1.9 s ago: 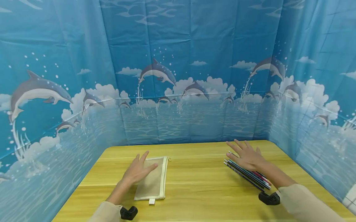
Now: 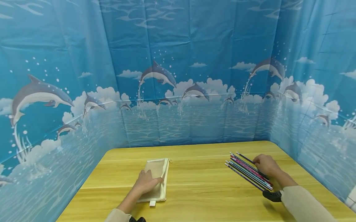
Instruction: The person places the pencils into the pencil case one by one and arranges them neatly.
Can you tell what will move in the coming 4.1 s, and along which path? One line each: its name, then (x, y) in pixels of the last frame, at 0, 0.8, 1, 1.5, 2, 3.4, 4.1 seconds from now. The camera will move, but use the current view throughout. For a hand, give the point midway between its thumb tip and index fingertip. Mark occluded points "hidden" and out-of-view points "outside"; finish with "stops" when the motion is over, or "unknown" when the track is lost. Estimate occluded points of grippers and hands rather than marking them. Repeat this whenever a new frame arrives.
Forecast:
dark pencil: (253, 163) (254, 160) (251, 158) (240, 156) (226, 156) (192, 172) (179, 176)
right hand: (260, 163) (261, 160) (258, 159) (245, 156) (231, 156) (196, 173) (184, 176)

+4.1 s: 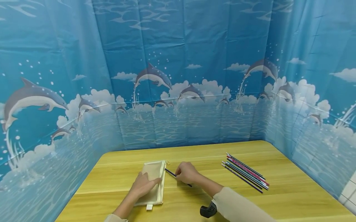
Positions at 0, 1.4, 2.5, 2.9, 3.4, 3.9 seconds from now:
dark pencil: (176, 177) (161, 178) (155, 180) stops
right hand: (181, 178) (167, 179) (166, 175) (170, 173) (179, 170) (194, 164)

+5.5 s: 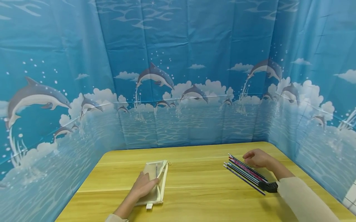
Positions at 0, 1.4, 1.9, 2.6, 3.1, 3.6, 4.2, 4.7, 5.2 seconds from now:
dark pencil: (246, 165) hidden (238, 157) (212, 160) (202, 165) (188, 169) (178, 173) (172, 179) (168, 180)

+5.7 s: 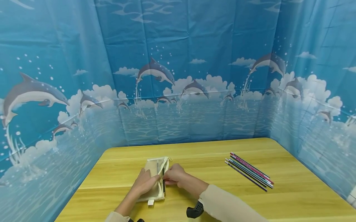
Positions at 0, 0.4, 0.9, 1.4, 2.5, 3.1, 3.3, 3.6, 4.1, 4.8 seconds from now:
dark pencil: (164, 178) (159, 177) (156, 178) stops
right hand: (169, 177) (166, 176) (167, 174) (170, 171) (195, 164) (219, 157) (226, 156) (238, 154) (250, 156) (253, 161)

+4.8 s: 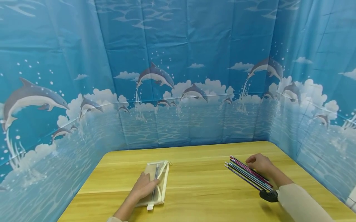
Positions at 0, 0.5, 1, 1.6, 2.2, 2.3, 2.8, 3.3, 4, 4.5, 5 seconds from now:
dark pencil: (250, 168) (251, 168) (250, 165) (232, 161) (217, 167) (215, 168) (199, 175) (184, 183) (166, 180) (157, 180) hidden
right hand: (253, 164) (253, 165) (252, 162) (235, 159) (220, 164) (218, 164) (202, 171) (187, 180) (170, 176) (164, 178) (168, 173)

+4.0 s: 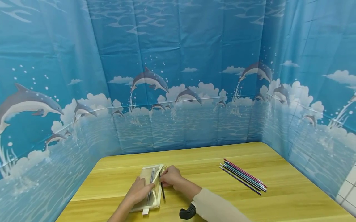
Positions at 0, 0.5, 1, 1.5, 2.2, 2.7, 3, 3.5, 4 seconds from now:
dark pencil: (161, 183) (153, 184) hidden hidden hidden hidden hidden hidden hidden
right hand: (165, 179) (159, 182) (164, 176) (169, 177) (189, 170) (206, 165) (221, 164) (242, 163) (247, 167)

